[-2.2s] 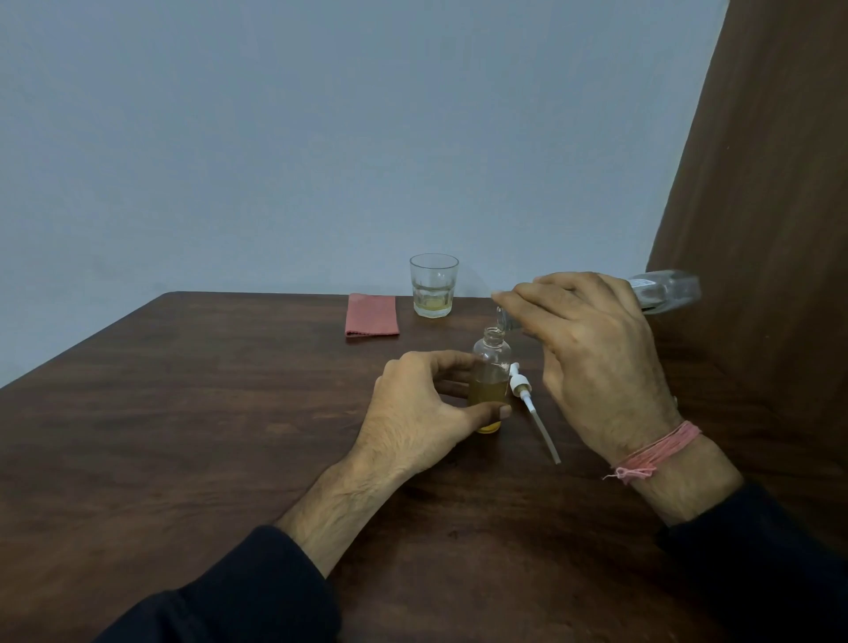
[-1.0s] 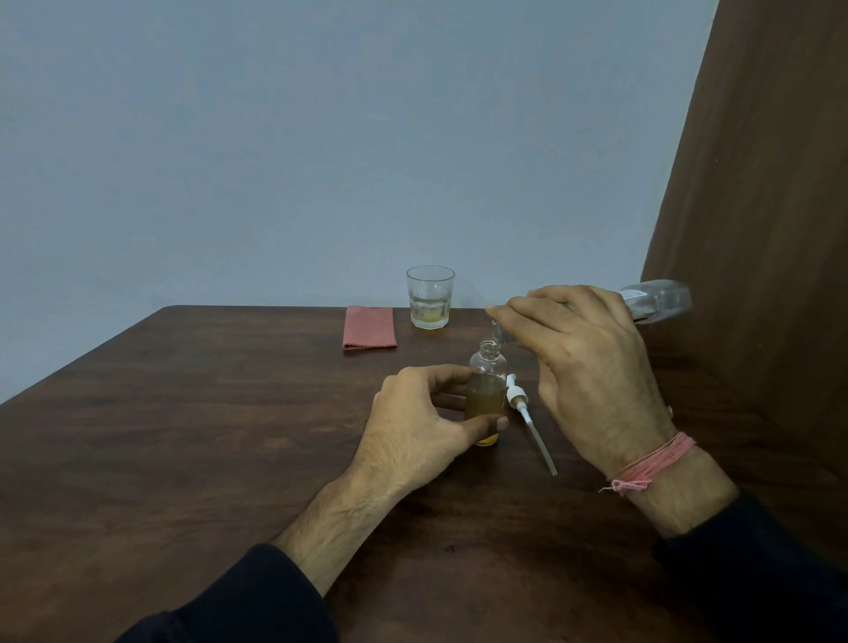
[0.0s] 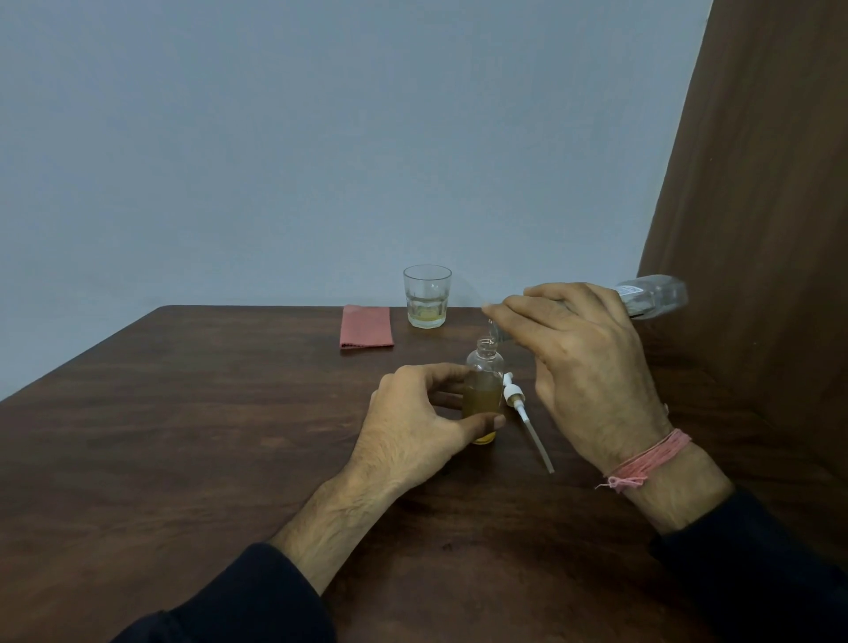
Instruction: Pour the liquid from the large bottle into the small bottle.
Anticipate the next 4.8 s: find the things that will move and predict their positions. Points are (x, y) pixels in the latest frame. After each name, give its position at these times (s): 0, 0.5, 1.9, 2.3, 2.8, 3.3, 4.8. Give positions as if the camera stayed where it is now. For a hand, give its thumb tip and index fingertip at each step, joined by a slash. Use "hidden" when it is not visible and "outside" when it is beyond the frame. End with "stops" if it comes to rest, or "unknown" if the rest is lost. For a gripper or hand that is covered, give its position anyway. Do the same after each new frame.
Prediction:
large clear Listerine bottle: (607, 306) (607, 304) (607, 300) (605, 297) (602, 288) (603, 284) (598, 275)
right hand: (550, 356)/(507, 305) (550, 356)/(505, 306) (557, 355)/(505, 307) (558, 349)/(505, 304) (549, 330)/(500, 307) (540, 327)/(497, 307) (529, 321)/(495, 306)

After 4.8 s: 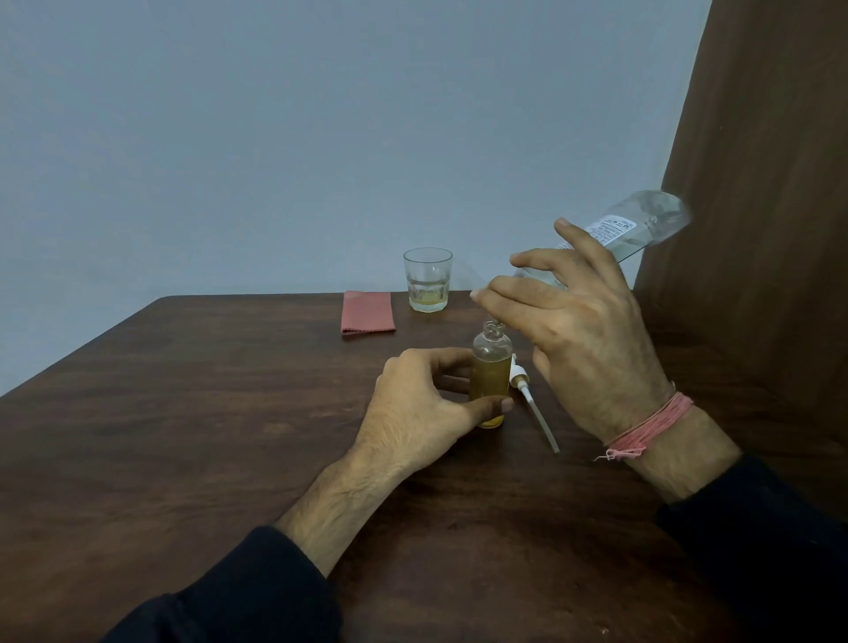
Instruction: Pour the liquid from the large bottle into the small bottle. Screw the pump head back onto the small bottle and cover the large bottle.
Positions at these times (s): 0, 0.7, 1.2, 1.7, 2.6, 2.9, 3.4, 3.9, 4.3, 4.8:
large clear Listerine bottle: (603, 248) (606, 246) (603, 277) (589, 307) (590, 340) (593, 342) (599, 335) stops
small clear bottle: (490, 375) (491, 375) (491, 376) (485, 374) (475, 368) (474, 367) (474, 367) (448, 359) stops
white pump head with tube: (519, 378) (519, 378) (519, 378) (519, 378) (519, 378) (519, 378) (519, 378) (519, 378) (519, 378) (508, 396)
left hand: (510, 399)/(488, 362) (512, 400)/(492, 366) (512, 400)/(492, 365) (511, 404)/(478, 346) (494, 398)/(470, 345) (493, 399)/(471, 345) (495, 401)/(472, 345) (472, 386)/(446, 338) (477, 386)/(452, 339) (482, 362)/(455, 341)
right hand: (531, 299)/(496, 284) (535, 298)/(494, 287) (547, 318)/(497, 284) (576, 273)/(585, 225) (604, 277)/(582, 266) (599, 277)/(588, 268) (603, 264)/(656, 226) (486, 357)/(494, 347) (481, 392)/(481, 352) (497, 395)/(482, 373)

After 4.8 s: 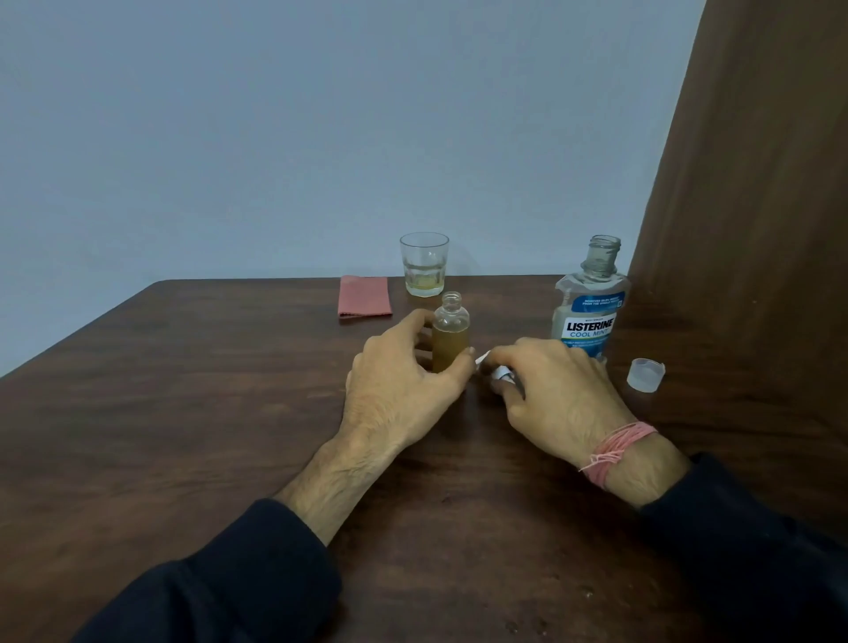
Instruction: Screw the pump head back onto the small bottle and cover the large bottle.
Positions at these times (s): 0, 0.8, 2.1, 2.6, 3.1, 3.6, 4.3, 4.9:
small clear bottle: (449, 343) (461, 350) (464, 352) (469, 355) (468, 354) (472, 358) (489, 367) (483, 361)
white pump head with tube: (502, 377) (515, 284) (481, 307) (474, 305) (473, 307) (476, 310) (498, 315) (492, 311)
left hand: (477, 344)/(451, 324) (487, 360)/(465, 321) (490, 360)/(475, 329) (492, 365)/(478, 332) (492, 364)/(478, 334) (495, 369)/(490, 343) (512, 375)/(499, 341) (508, 371)/(485, 328)
right hand: (491, 376)/(477, 355) (505, 301)/(543, 233) (472, 331)/(490, 253) (471, 337)/(488, 275) (470, 337)/(490, 306) (482, 317)/(481, 294) (486, 319)/(484, 304) (478, 321)/(491, 287)

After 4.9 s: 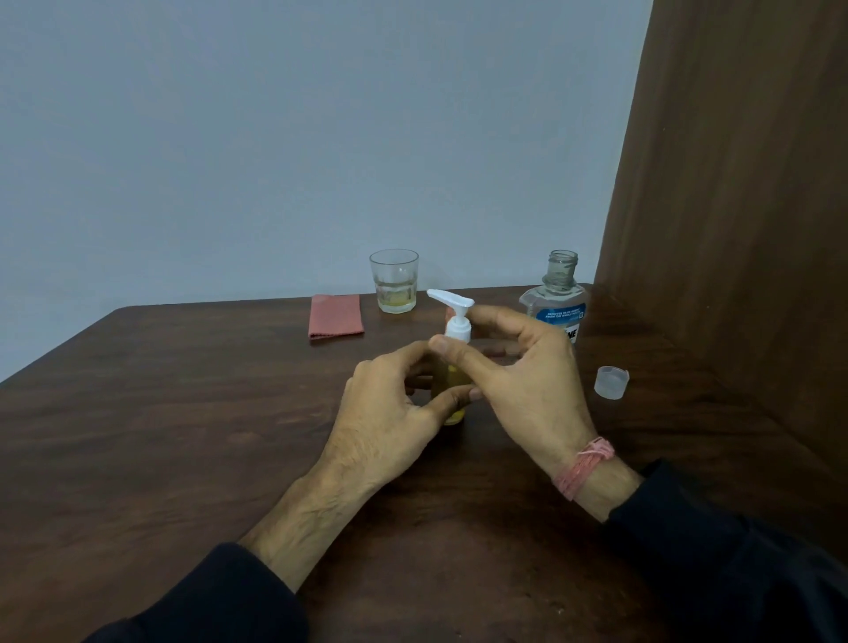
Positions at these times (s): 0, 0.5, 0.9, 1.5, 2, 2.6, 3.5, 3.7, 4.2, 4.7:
large clear Listerine bottle: (555, 321) (555, 321) (555, 321) (548, 335) (553, 344) (559, 348) (554, 348) (556, 346) (551, 343) (549, 346)
small clear bottle: (452, 378) (425, 360) (434, 359) stops
white pump head with tube: (457, 327) (425, 310) stops
translucent white bottle cap: (611, 382) (611, 382) (611, 382) (612, 337) (616, 248) (601, 265) (598, 266) (595, 266) stops
left hand: (475, 387)/(453, 344) (464, 363)/(419, 339) (475, 348)/(425, 322) (558, 339)/(512, 297) (563, 343)/(541, 325) (575, 344)/(551, 312) (567, 348)/(544, 311) (572, 347)/(547, 310) (571, 347)/(540, 307) (565, 352)/(528, 309)
right hand: (441, 340)/(455, 305) (587, 240)/(605, 233) (609, 335)/(597, 331) (582, 345)/(600, 322) (630, 243)/(613, 233) (595, 266)/(597, 253) (611, 248)/(597, 251) (599, 252)/(593, 252) (587, 266)/(591, 247) (580, 265)/(575, 247)

